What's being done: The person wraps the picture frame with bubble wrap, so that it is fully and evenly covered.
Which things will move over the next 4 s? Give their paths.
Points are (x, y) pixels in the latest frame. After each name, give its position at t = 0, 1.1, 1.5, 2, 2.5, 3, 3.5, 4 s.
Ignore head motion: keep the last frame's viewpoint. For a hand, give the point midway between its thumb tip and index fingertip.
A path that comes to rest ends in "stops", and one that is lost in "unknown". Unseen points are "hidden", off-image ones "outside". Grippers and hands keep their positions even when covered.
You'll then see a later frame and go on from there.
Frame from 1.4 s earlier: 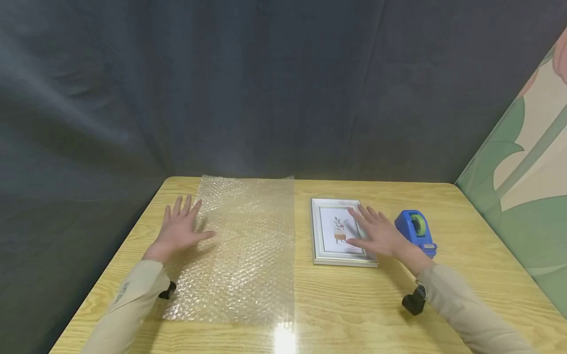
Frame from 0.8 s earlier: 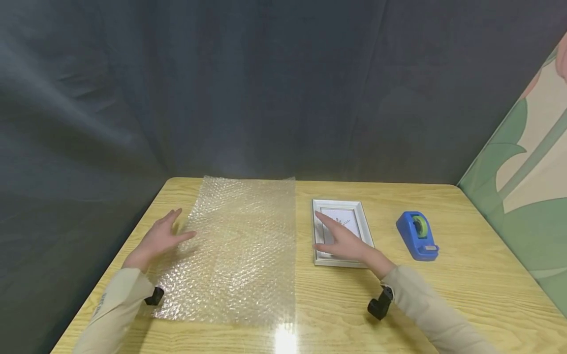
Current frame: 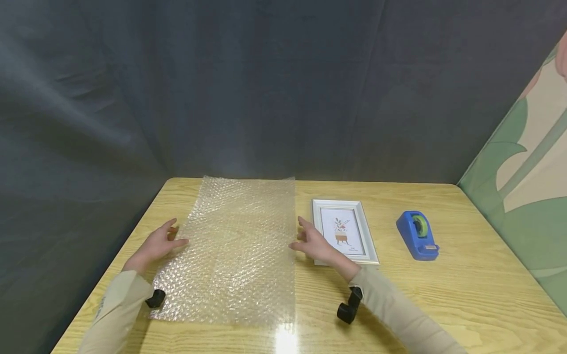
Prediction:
left hand: (188, 229) (199, 219) (204, 218) (194, 228) (170, 254) (171, 253) (169, 254) (174, 243)
right hand: (301, 230) (305, 240) (305, 250) (310, 245) (310, 244) (309, 244) (310, 243) (314, 240)

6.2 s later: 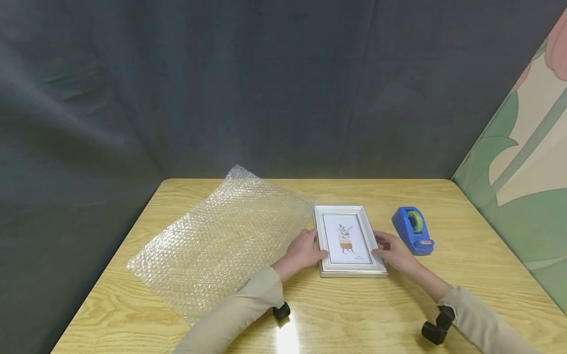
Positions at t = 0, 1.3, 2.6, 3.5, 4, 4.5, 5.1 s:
white picture frame: (347, 239) (348, 223) (252, 223) (232, 226) (234, 230) stops
left hand: (331, 243) (330, 224) (233, 226) (214, 229) (216, 233) (215, 245) (217, 248)
right hand: (380, 241) (381, 226) (286, 225) (264, 229) (265, 232) (265, 245) (267, 247)

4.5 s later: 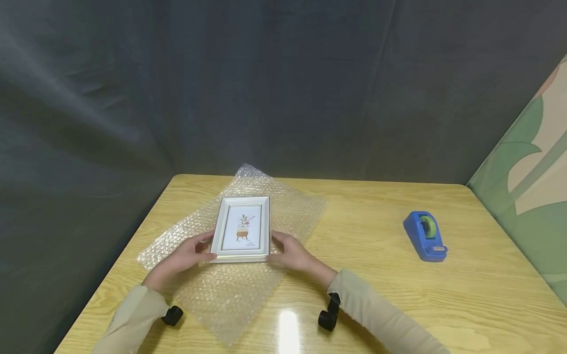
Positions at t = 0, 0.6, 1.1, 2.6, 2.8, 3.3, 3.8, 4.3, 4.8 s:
clear bubble wrap sheet: (238, 238) (238, 238) (238, 238) (236, 236) (234, 235) (252, 238) (253, 236) (258, 236) (259, 236)
white picture frame: (242, 228) (244, 228) (245, 229) (244, 229) (245, 229) (262, 233) stops
left hand: (223, 242) (225, 245) (224, 246) (226, 231) (227, 231) (242, 236) (239, 225) (238, 222) (247, 231)
right hand: (273, 244) (274, 246) (276, 244) (259, 278) (257, 269) (274, 256) (279, 239) (286, 239) (286, 241)

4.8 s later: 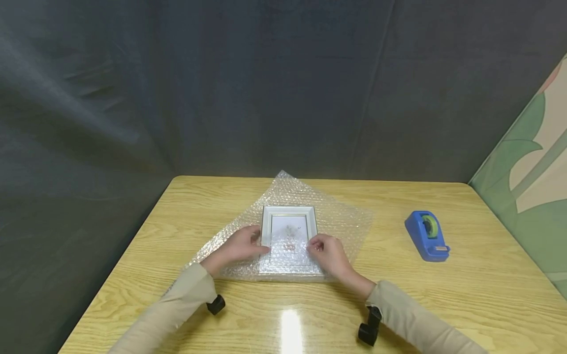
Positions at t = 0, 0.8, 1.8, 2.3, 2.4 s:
right hand: (316, 248) (319, 240) (327, 194) (322, 192) (322, 192)

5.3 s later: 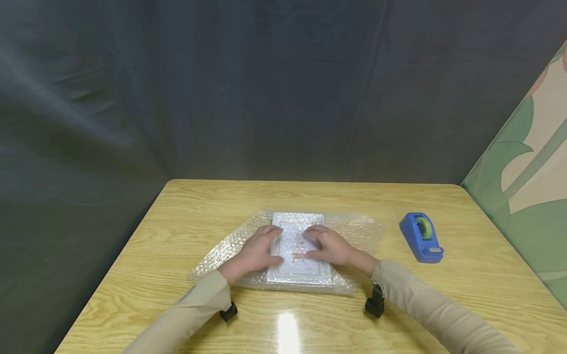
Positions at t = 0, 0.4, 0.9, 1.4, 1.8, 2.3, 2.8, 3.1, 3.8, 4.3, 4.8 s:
right hand: (309, 246) (309, 246) (312, 243) (361, 224) (384, 224) (385, 224) (385, 223) (380, 230) (364, 224) (341, 218) (319, 223)

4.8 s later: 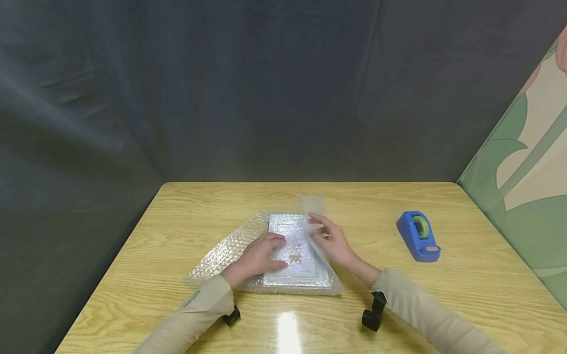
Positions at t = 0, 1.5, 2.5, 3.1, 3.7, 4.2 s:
right hand: (316, 224) (299, 244) (312, 224) (313, 234) (306, 241) (306, 238)

